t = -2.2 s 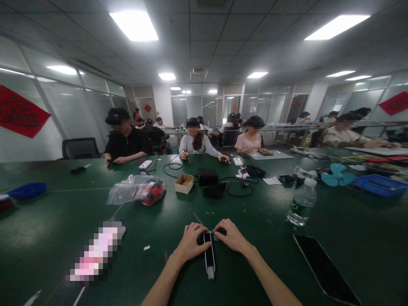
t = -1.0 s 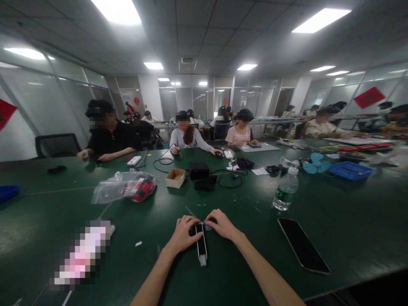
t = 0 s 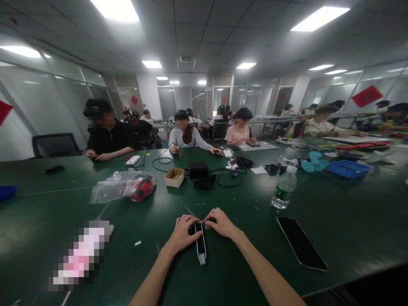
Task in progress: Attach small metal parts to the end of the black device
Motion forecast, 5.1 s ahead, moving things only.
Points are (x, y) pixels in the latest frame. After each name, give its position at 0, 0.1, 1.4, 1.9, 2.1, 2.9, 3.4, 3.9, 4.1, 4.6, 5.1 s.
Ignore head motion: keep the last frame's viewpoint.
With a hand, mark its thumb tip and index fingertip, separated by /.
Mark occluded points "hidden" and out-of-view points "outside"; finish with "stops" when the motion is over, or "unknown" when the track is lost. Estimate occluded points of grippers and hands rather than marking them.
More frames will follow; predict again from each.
black and white oblong device: (200, 242) (200, 242) (201, 242) (200, 243) (201, 242) (236, 212) (257, 196) (253, 193) stops
cluster of small metal parts: (207, 224) (207, 225) (207, 225) (205, 225) (203, 226) (223, 204) (248, 190) (245, 188) stops
left hand: (201, 233)/(200, 222) (201, 233)/(200, 222) (198, 227)/(198, 219) (185, 221)/(189, 217) (186, 222)/(189, 220) stops
right hand: (206, 222)/(205, 222) (206, 221)/(205, 222) (209, 214)/(207, 215) (198, 236)/(204, 239) (194, 236)/(203, 234) (230, 207)/(232, 204) (254, 191)/(256, 190) (252, 191)/(248, 183) stops

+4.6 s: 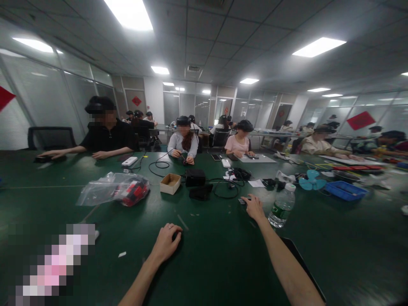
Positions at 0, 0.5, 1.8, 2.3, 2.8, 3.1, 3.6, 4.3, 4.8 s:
right hand: (250, 205)/(242, 197) (249, 205)/(243, 198) (249, 206)/(242, 198) (249, 205)/(242, 196) (249, 206)/(241, 198) (249, 206)/(242, 198) (248, 203)/(252, 193) (249, 202)/(257, 199) (248, 203)/(254, 199)

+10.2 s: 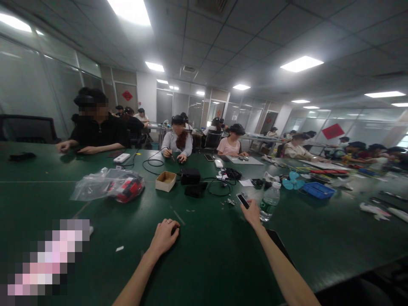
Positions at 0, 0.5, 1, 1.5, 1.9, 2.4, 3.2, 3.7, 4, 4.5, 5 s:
black and white oblong device: (245, 204) (244, 204) (244, 205) (234, 206) (203, 223) (180, 238) (185, 244) stops
right hand: (243, 204)/(246, 202) (244, 200)/(244, 203) (245, 202)/(244, 204) (235, 204)/(232, 205) (205, 219)/(203, 221) (178, 235)/(177, 223) (189, 224)/(188, 224) (190, 226)/(189, 229) (191, 226)/(189, 228) stops

